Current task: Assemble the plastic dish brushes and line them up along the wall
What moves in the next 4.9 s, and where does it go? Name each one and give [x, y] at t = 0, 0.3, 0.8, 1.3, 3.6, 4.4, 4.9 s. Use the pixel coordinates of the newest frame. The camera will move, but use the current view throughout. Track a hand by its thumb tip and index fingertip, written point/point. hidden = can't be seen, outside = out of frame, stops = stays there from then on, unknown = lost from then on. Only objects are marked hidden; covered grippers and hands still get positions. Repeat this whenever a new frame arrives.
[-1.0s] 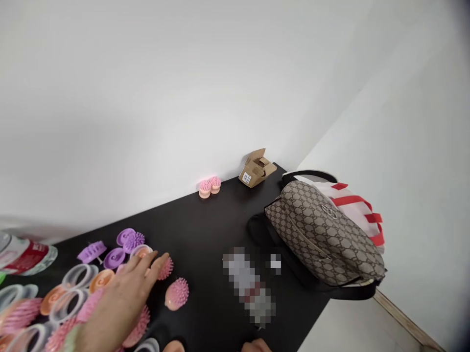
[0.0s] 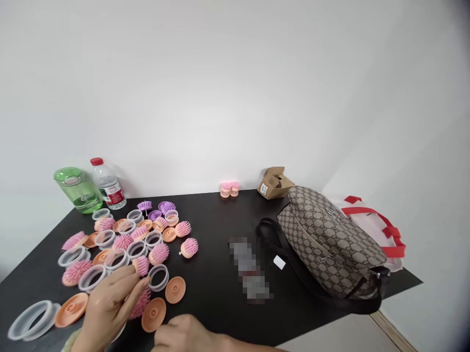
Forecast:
pink bristle brush head: [225, 188] [225, 188] [224, 192] [217, 199] [216, 230] [215, 230] [177, 256]
clear plastic brush cylinder: hidden hidden hidden hidden [204, 239] [204, 234] [159, 262]
peach round brush lid: [225, 195] [225, 195] [220, 200] [216, 206] [203, 232] [201, 229] [155, 258]
left hand: [145, 278]/[140, 298] [127, 273]/[125, 292] [95, 284]/[99, 307] [92, 293]/[98, 318] unknown
right hand: outside/[143, 344] [208, 227]/[208, 228] [220, 192]/[221, 192] [215, 204]/[219, 203] [199, 236]/[214, 222] [208, 232]/[216, 223] [162, 273]/[176, 244]

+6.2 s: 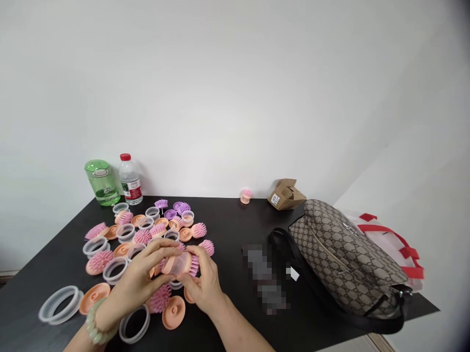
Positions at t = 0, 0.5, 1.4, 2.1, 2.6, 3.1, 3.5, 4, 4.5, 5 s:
pink bristle brush head: [190, 264] [191, 263] [189, 265] [188, 262] [184, 264] [182, 267] [179, 263] [182, 267] [192, 261] [197, 256]
clear plastic brush cylinder: [178, 264] [179, 263] [177, 263] [177, 261] [171, 264] [169, 268] [166, 266] [167, 268] [162, 265] [154, 254]
peach round brush lid: [168, 265] [169, 264] [167, 263] [167, 262] [161, 264] hidden hidden hidden [160, 271] [158, 266]
left hand: [175, 271]/[181, 254] [177, 277]/[178, 251] [174, 267]/[176, 249] [172, 265]/[175, 250] [177, 272]/[172, 255] [166, 274]/[176, 260] [164, 279]/[172, 260] [170, 277]/[175, 261] [159, 278]/[169, 251] [159, 262]/[163, 242]
right hand: [179, 280]/[186, 249] [175, 281]/[187, 251] [178, 289]/[184, 249] [179, 278]/[185, 246] [171, 285]/[183, 248] [170, 282]/[179, 251] [174, 283]/[186, 246] [173, 280]/[178, 253] [182, 272]/[189, 250] [192, 261]/[193, 245]

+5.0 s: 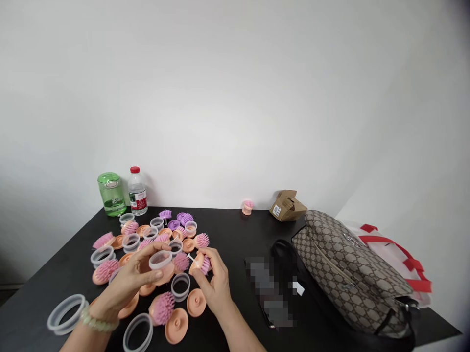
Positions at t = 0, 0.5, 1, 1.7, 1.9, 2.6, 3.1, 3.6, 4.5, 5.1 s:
pink bristle brush head: [201, 264] [201, 263] [214, 256] [214, 281] [209, 274] [204, 262] [204, 262] [204, 262] [204, 262] [199, 260]
clear plastic brush cylinder: [161, 261] [165, 256] [164, 252] [162, 254] [164, 255] [167, 259] [176, 272] [166, 265] outside [177, 321]
peach round brush lid: [164, 273] [169, 268] [169, 261] [166, 263] [169, 265] [174, 263] [185, 273] [195, 275] [213, 289] hidden
pile of plastic brush parts: [145, 256] [145, 256] [145, 256] [145, 256] [145, 256] [145, 256] [145, 256] [145, 256] [145, 256] [139, 275]
left hand: [165, 268]/[169, 250] [169, 263]/[159, 266] [168, 256]/[160, 261] [167, 259]/[163, 245] [170, 261]/[165, 247] [173, 267]/[172, 246] [183, 289]/[181, 262] [166, 251]/[161, 267] outside/[191, 337] [171, 339]/[186, 300]
right hand: [196, 269]/[197, 253] [196, 268]/[198, 252] [211, 255]/[214, 244] [212, 286]/[206, 277] [205, 280]/[200, 259] [203, 264]/[205, 247] [184, 276]/[180, 262] [195, 277]/[191, 275] [211, 294]/[211, 286] [183, 345]/[187, 271]

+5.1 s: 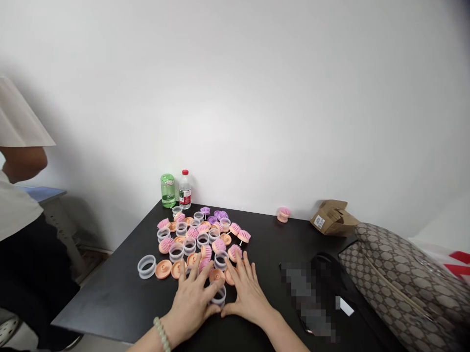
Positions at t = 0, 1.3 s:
clear plastic brush cylinder: [217, 295] [197, 267]
left hand: [213, 307]/[225, 279] [172, 282]/[164, 245]
right hand: [222, 316]/[225, 257] [213, 288]/[213, 254]

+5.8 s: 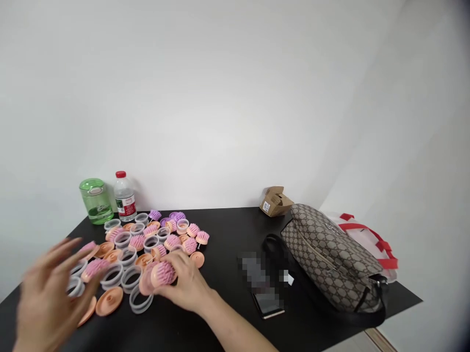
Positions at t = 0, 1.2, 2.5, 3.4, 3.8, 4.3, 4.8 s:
pink bristle brush head: [163, 275] [175, 271] [176, 277] [191, 262] [162, 318] [167, 300] [167, 300]
clear plastic brush cylinder: [151, 280] [161, 278] [165, 284] [145, 288] [134, 285] [161, 284] [159, 287]
peach round brush lid: [145, 283] [154, 281] hidden [147, 295] [141, 291] [170, 283] [170, 285]
left hand: [102, 262]/[90, 242] [173, 286]/[167, 267] [170, 288]/[166, 280] [145, 313]/[157, 271] [130, 302]/[144, 266] [166, 302]/[162, 273] [164, 303]/[159, 276]
right hand: [152, 292]/[157, 263] [163, 291]/[168, 262] [170, 292]/[172, 268] [200, 258]/[195, 245] [171, 325]/[164, 315] [171, 290]/[169, 266] [165, 300]/[163, 272]

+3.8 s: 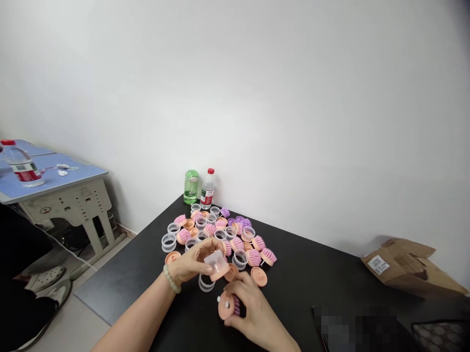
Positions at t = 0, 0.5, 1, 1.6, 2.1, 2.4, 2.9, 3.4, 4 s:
pink bristle brush head: [228, 306] [236, 293] stops
clear plastic brush cylinder: [215, 262] [230, 275] [230, 277] [222, 266] [221, 278] [219, 288] [214, 291] [216, 280] [218, 278]
peach round brush lid: [220, 271] [237, 280] [239, 281] [249, 283] [244, 285] [246, 284] [270, 265] [270, 298] [260, 305]
left hand: [214, 275]/[222, 252] [234, 294]/[233, 266] [232, 294]/[229, 267] [223, 251]/[221, 263] [227, 262]/[225, 274] [227, 284]/[221, 283] [218, 320]/[229, 294] [217, 304]/[233, 280] [235, 299]/[234, 278]
right hand: [231, 318]/[227, 304] [237, 286]/[237, 263] [235, 292]/[234, 265] [251, 287]/[241, 281] [237, 296]/[245, 272] [240, 301]/[247, 272] [265, 269]/[275, 261] [273, 308]/[277, 304] [263, 319]/[268, 310]

